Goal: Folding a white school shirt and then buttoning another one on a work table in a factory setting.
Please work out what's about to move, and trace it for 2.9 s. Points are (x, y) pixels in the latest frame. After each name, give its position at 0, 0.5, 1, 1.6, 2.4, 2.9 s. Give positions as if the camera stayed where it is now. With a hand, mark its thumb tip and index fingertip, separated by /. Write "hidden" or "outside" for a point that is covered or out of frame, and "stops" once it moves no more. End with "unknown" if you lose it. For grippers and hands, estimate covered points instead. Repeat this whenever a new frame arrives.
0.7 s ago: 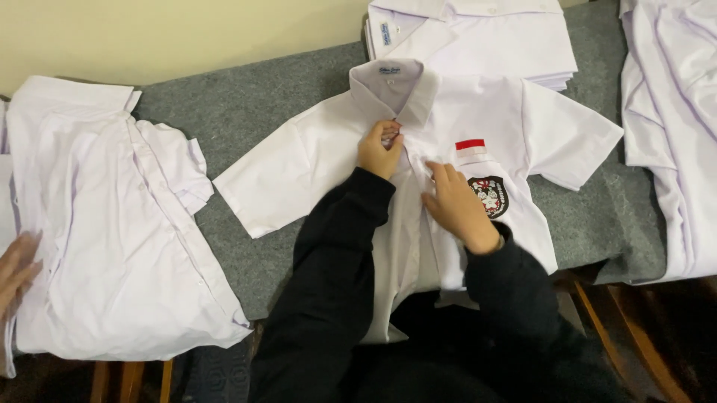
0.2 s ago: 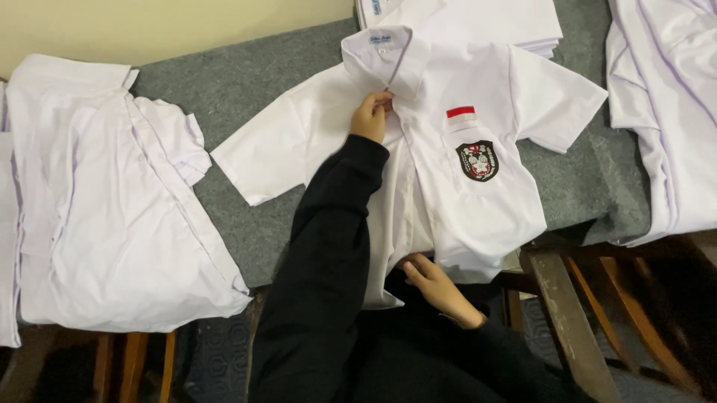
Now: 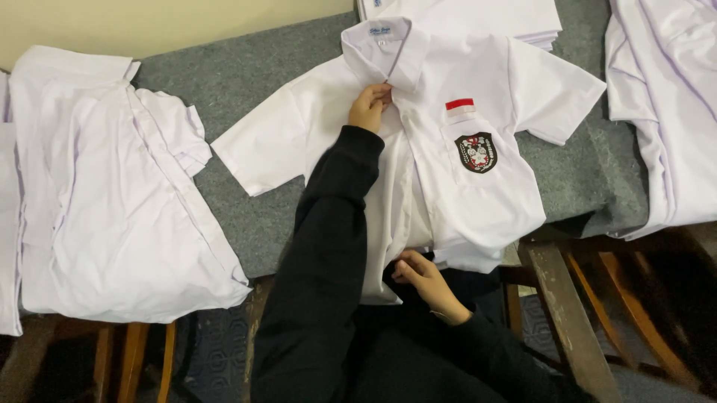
left hand: (378, 102)/(390, 87) (380, 110)/(389, 100) (382, 106)/(389, 100) (390, 112)/(394, 110) (397, 101)/(392, 103) (395, 95)/(390, 96)
right hand: (399, 262)/(392, 260) (458, 273)/(462, 280) (454, 269)/(451, 261) (451, 247)/(464, 246) (468, 287)/(469, 275) (432, 269)/(446, 273)

